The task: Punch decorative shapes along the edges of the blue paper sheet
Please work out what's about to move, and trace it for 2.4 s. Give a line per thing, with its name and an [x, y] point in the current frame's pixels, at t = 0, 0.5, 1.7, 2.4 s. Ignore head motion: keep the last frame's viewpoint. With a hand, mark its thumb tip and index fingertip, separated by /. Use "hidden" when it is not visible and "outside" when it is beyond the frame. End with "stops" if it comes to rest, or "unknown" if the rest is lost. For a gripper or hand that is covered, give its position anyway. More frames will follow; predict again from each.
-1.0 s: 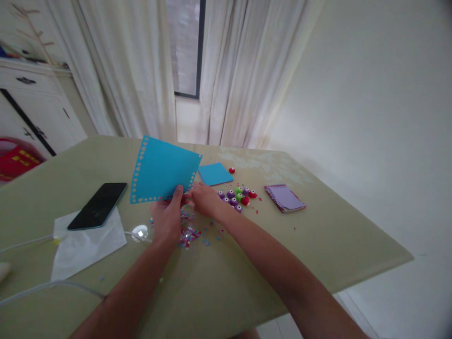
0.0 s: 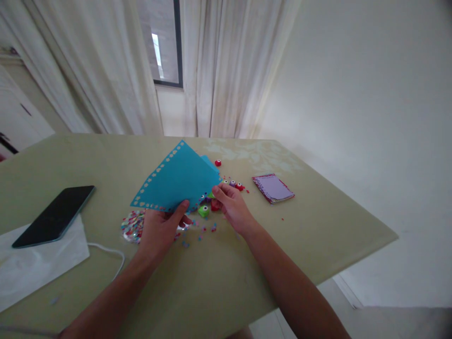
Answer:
blue paper sheet with punched edges: [178, 179] [176, 179] [189, 184] [191, 184]

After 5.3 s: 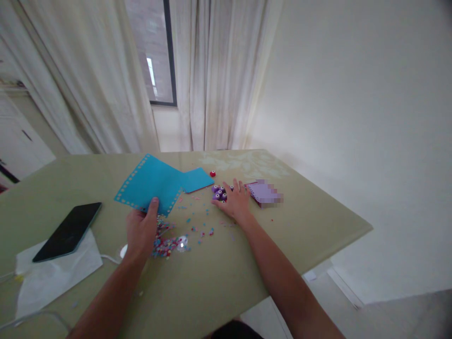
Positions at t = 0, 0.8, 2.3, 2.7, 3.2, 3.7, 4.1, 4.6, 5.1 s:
blue paper sheet with punched edges: hidden [188, 193] [241, 175] [235, 177] [234, 177] [237, 176] [223, 181] [223, 177] [225, 178]
green mini craft punch: hidden hidden [234, 209] [232, 207] [233, 208] [232, 206] [216, 210] [194, 212] hidden
red mini craft punch: hidden hidden [234, 199] [233, 200] [233, 201] [231, 200] [217, 202] [195, 200] hidden
right hand: [213, 200]/[223, 183] [217, 182]/[207, 183] [246, 178]/[245, 181] [243, 178]/[242, 180] [243, 178]/[241, 179] [243, 179]/[240, 179] [230, 181]/[227, 178] stops

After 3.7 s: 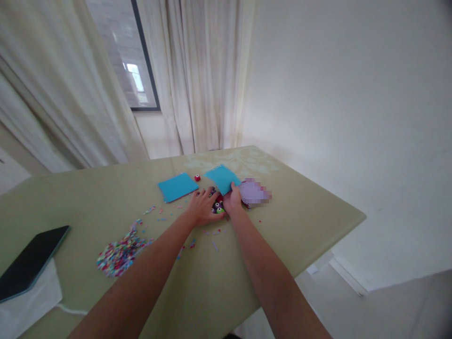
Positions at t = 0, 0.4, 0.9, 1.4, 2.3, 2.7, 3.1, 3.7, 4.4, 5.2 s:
blue paper sheet with punched edges: [223, 178] [209, 185] [209, 180] [211, 181] [208, 183] [183, 192] [141, 205] [130, 202] [140, 205] [140, 208]
green mini craft punch: hidden hidden hidden hidden hidden hidden hidden [182, 223] [171, 226] [172, 230]
green mini craft punch: [220, 210] [203, 217] [179, 221] hidden hidden [151, 235] stops
red mini craft punch: [218, 204] [203, 208] [179, 209] hidden hidden [157, 223] stops
left hand: [226, 214]/[219, 196] [209, 219]/[203, 201] [184, 224]/[180, 203] [183, 208]/[182, 206] [184, 216]/[185, 206] [181, 236]/[182, 224] [151, 219]/[142, 247] [141, 219]/[141, 228] [157, 223]/[161, 227] [159, 225]/[160, 224]
right hand: [230, 180]/[228, 180] [216, 184]/[213, 181] [219, 183]/[216, 178] [219, 183]/[216, 179] [217, 183]/[214, 180] [195, 190]/[193, 191] [177, 209]/[174, 217] [179, 229]/[178, 221] [162, 233]/[166, 224] [160, 243]/[165, 234]

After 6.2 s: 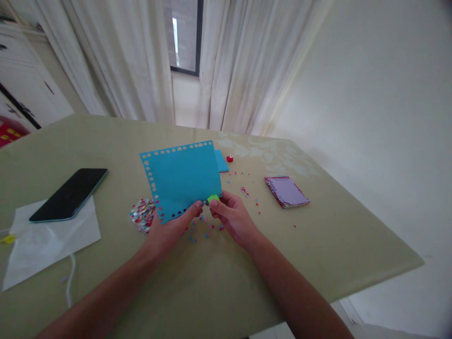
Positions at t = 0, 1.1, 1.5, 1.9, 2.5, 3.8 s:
blue paper sheet with punched edges: [184, 179] [186, 182] [185, 182] [172, 175] [159, 158] [169, 165]
purple mini craft punch: [193, 203] [193, 203] [193, 203] [193, 203] [193, 203] [228, 192]
left hand: [205, 201]/[200, 192] [205, 202]/[201, 196] [205, 203]/[201, 197] [195, 196]/[192, 198] [180, 184]/[180, 189] [191, 190]/[189, 195]
right hand: [208, 203]/[208, 201] [207, 202]/[210, 207] [207, 201]/[210, 207] [211, 202]/[214, 196] [203, 210]/[207, 203] [224, 194]/[225, 190]

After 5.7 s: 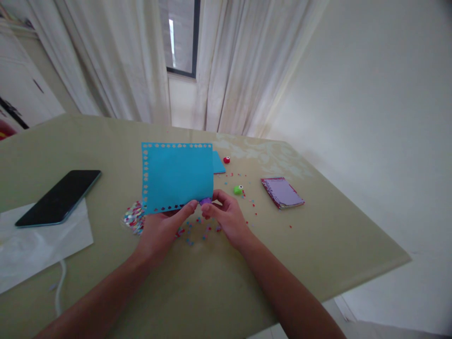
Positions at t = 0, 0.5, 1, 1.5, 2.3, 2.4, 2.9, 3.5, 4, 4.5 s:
blue paper sheet with punched edges: [178, 176] [175, 182] [176, 184] [168, 180] [165, 164] [165, 164] [171, 166] [173, 171] [179, 179] [178, 181]
purple mini craft punch: [206, 202] [205, 204] [206, 202] [216, 197] [230, 194] stops
purple mini craft punch: hidden hidden hidden hidden hidden [201, 201] [210, 196] [206, 201] [206, 203] [203, 205]
left hand: [196, 201]/[191, 200] [198, 201]/[194, 205] [201, 203]/[195, 205] [192, 200]/[191, 206] [183, 191]/[183, 199] [184, 190]/[184, 201] [193, 197]/[192, 200] [196, 199]/[195, 204] [201, 203]/[198, 205] [200, 205]/[200, 210]
right hand: [199, 205]/[203, 201] [206, 199]/[205, 205] [204, 200]/[207, 206] [214, 195]/[214, 194] [198, 207]/[193, 194] [200, 206]/[197, 199] [205, 198]/[204, 190] [198, 206]/[203, 192] [202, 207]/[204, 196] [203, 204]/[203, 202]

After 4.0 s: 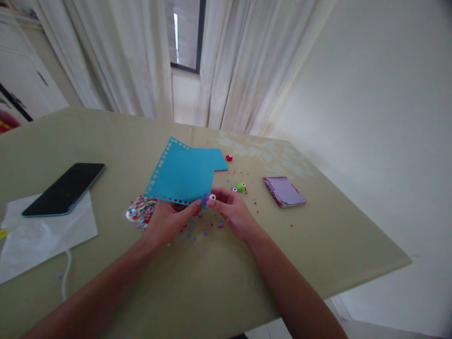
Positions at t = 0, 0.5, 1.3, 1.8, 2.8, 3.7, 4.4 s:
blue paper sheet with punched edges: [183, 174] [182, 176] [183, 175] [183, 175] [138, 159] [165, 165] [178, 168]
green mini craft punch: hidden hidden hidden hidden [183, 202] [213, 194] [211, 197]
purple mini craft punch: [209, 200] [206, 201] [206, 204] [205, 205] [229, 194] hidden hidden
left hand: [205, 199]/[201, 201] [204, 201]/[202, 206] [205, 200]/[203, 198] [206, 200]/[202, 205] [175, 179]/[176, 188] [194, 191]/[192, 200] [200, 196]/[197, 201]
right hand: [205, 203]/[207, 193] [206, 200]/[206, 198] [205, 198]/[208, 205] [202, 200]/[204, 205] [197, 206]/[190, 193] [212, 190]/[215, 189] [213, 191]/[209, 193]

